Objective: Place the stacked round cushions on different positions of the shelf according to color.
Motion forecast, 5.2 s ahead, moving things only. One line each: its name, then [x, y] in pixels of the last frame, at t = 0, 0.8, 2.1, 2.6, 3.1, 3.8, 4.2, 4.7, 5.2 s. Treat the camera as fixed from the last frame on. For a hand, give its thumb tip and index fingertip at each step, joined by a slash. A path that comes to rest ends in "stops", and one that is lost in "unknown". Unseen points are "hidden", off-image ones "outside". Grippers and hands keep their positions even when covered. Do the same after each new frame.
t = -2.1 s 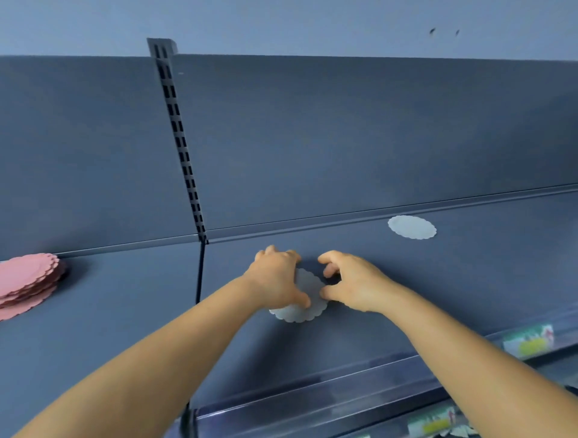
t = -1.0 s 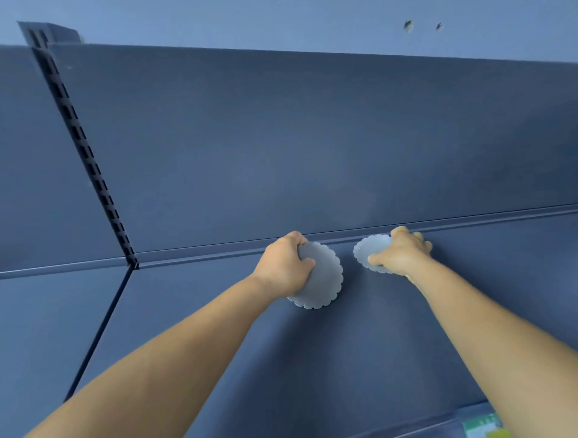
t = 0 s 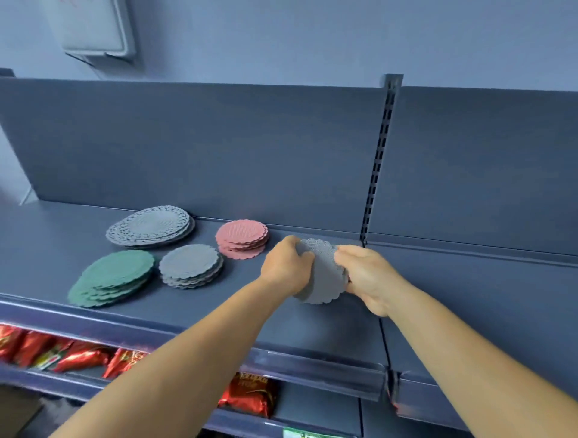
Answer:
grey scalloped round cushion: [319, 271] [190, 255] [193, 256] hidden hidden hidden hidden hidden hidden
stack of grey scalloped cushions: [191, 266] [191, 266] [183, 275] [186, 258] [185, 256] [230, 260] [403, 283] outside outside
left hand: [306, 249]/[301, 247] [179, 249]/[173, 244] [195, 264]/[185, 242] [195, 268]/[184, 240] [186, 261]/[184, 238] [223, 258]/[234, 232] [390, 270]/[379, 250] outside outside
right hand: [334, 262]/[321, 258] [207, 262]/[212, 253] [198, 280]/[204, 258] [203, 279]/[206, 244] [206, 267]/[203, 234] [256, 267]/[255, 237] [421, 287]/[417, 266] outside outside

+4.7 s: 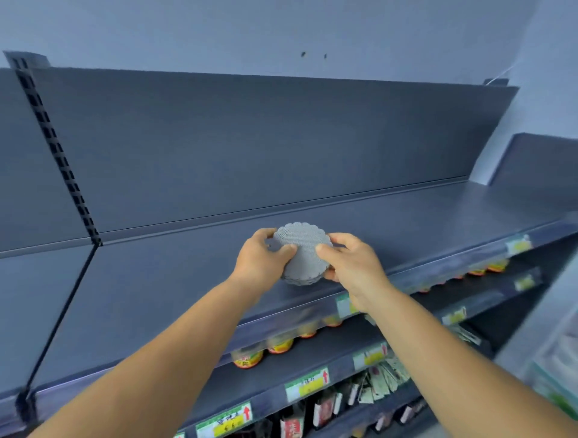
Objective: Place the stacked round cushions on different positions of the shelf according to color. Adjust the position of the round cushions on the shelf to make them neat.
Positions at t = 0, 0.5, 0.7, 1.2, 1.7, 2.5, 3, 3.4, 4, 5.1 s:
stack of grey scalloped cushions: [301, 253] [411, 238] [428, 229] [453, 215] [473, 209] [469, 211] [474, 203] stops
left hand: [293, 239]/[280, 227] [411, 225]/[402, 215] [428, 215]/[424, 207] [459, 196]/[445, 190] [486, 195]/[483, 198] [486, 193]/[469, 193] [429, 206]/[414, 205] [344, 250]/[325, 245] [107, 356]/[77, 346] outside
right hand: [317, 248]/[321, 238] [439, 228]/[436, 224] [456, 217]/[453, 214] [481, 201]/[481, 198] [506, 193]/[501, 192] [502, 192]/[498, 190] [437, 203]/[427, 193] [356, 237]/[340, 224] [141, 323]/[129, 302] outside

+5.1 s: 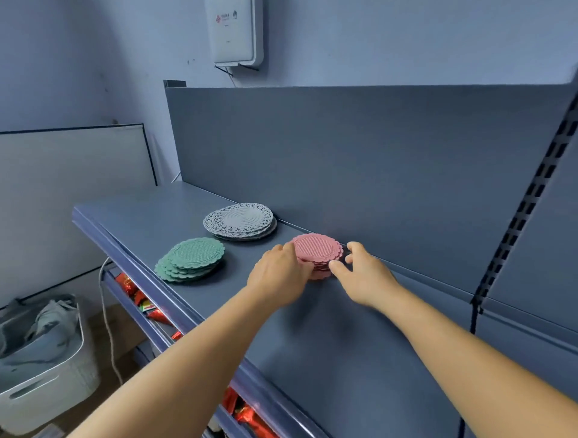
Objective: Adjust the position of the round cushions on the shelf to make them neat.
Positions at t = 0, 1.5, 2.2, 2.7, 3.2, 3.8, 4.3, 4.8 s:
stack of pink scalloped cushions: [316, 253] [314, 249] [319, 250] [318, 253] [346, 260] outside hidden hidden
left hand: [309, 262]/[294, 252] [312, 260]/[301, 240] [321, 263]/[319, 219] [311, 253]/[315, 234] [330, 250]/[339, 235] outside unknown
right hand: [332, 260]/[346, 251] [308, 259]/[330, 242] [312, 250]/[330, 218] [331, 228]/[329, 232] [363, 264]/[370, 245] outside unknown

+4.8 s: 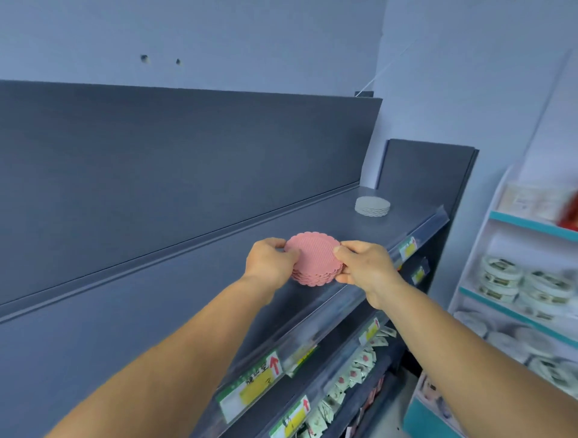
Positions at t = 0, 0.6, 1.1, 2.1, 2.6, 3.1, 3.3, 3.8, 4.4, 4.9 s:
stack of pink scalloped cushions: [313, 258] [345, 229] [341, 225] [344, 218] stops
left hand: [295, 251]/[293, 245] [336, 214]/[337, 216] [337, 212]/[341, 214] [289, 236]/[276, 237] [82, 366]/[55, 362] unknown
right hand: [335, 248]/[334, 246] [365, 218]/[364, 217] [364, 212]/[365, 219] [306, 230]/[296, 219] [115, 345]/[104, 319] unknown

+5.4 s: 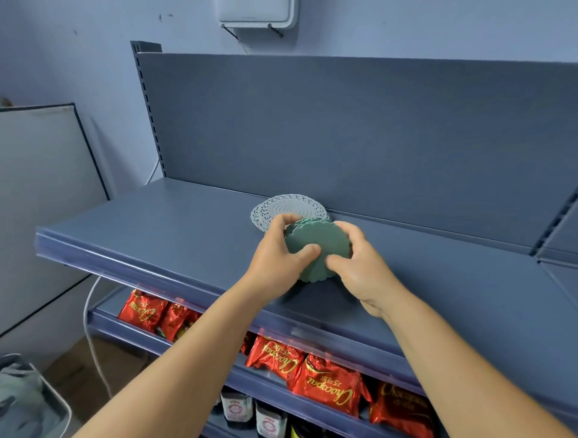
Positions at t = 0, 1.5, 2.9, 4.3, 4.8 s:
stack of green scalloped cushions: [316, 248] outside hidden hidden hidden
left hand: [317, 244]/[304, 218] outside outside outside outside
right hand: [326, 260]/[326, 225] outside unknown

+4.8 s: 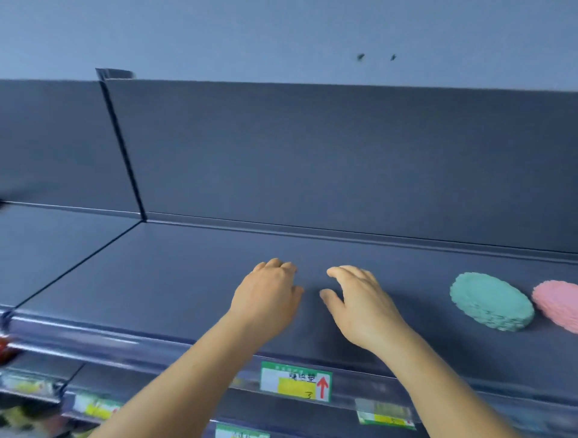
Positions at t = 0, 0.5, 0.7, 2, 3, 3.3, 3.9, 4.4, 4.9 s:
left hand: [299, 276]/[296, 259] [15, 298]/[30, 271] outside outside outside outside outside outside outside
right hand: [322, 281]/[326, 258] [63, 294]/[85, 269] outside outside outside outside outside outside outside

